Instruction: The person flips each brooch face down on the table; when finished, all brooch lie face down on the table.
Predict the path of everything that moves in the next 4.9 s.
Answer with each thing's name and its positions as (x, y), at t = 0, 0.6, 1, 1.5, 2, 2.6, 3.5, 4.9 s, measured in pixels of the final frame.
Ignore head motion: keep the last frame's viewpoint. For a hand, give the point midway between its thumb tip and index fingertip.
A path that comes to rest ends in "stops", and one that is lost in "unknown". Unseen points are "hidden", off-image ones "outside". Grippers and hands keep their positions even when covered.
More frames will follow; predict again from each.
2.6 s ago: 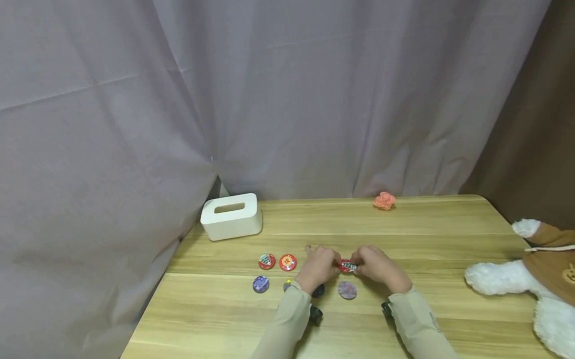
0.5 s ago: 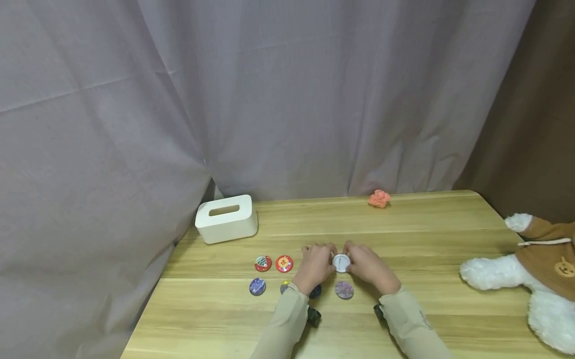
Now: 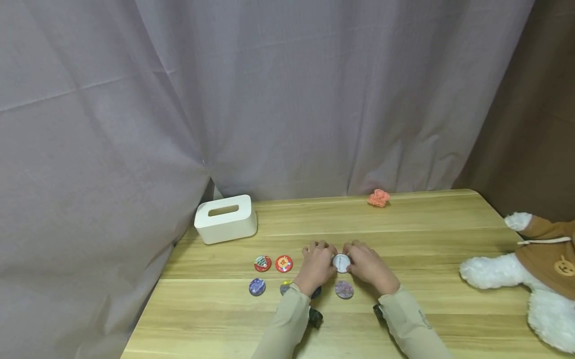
left hand: (344, 261) (344, 262) (341, 255) (334, 255) (325, 257) (319, 267) (320, 266) (317, 257)
right hand: (356, 261) (355, 264) (356, 259) (347, 254) (334, 254) (328, 264) (330, 265) (328, 257)

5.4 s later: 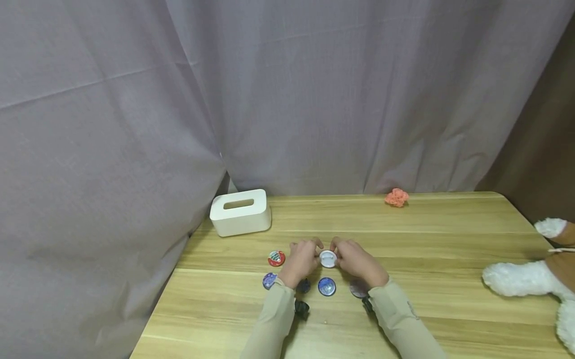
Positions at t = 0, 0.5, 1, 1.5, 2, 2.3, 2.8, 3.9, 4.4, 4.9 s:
left hand: (330, 253) (331, 256) (332, 256) (332, 258) (332, 259) (332, 258) (322, 251) (301, 263) stops
right hand: (343, 256) (343, 257) (344, 257) (345, 259) (344, 259) (342, 257) (333, 256) (312, 261) stops

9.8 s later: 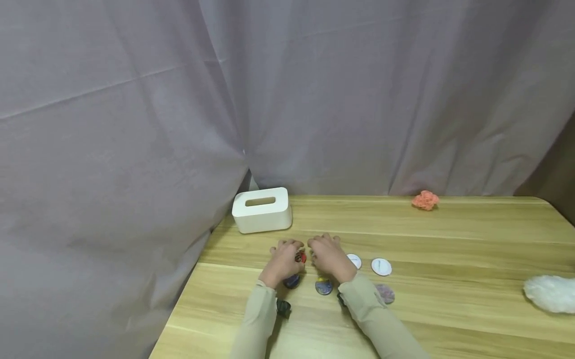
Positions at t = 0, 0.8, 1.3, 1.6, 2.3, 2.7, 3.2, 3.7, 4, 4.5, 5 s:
left hand: (313, 254) (300, 260) (300, 262) (300, 261) (300, 255) (301, 252) (300, 255) (299, 257) (300, 256) (300, 255) (297, 252)
right hand: (323, 252) (312, 260) (311, 260) (309, 260) (313, 257) (312, 257) (310, 254) (311, 252) (310, 253) stops

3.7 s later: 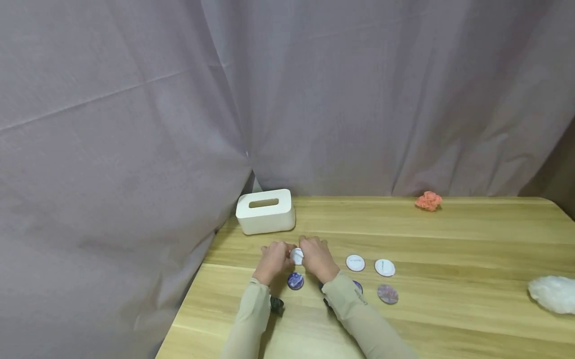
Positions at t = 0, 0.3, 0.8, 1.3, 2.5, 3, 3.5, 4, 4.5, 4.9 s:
left hand: (303, 258) (303, 256) (304, 255) (301, 253) (296, 278) (297, 283) (298, 283) (296, 279) (299, 273) (300, 276)
right hand: (314, 253) (314, 254) (315, 255) (312, 258) (310, 280) (312, 283) (311, 284) (312, 283) (308, 277) (310, 275)

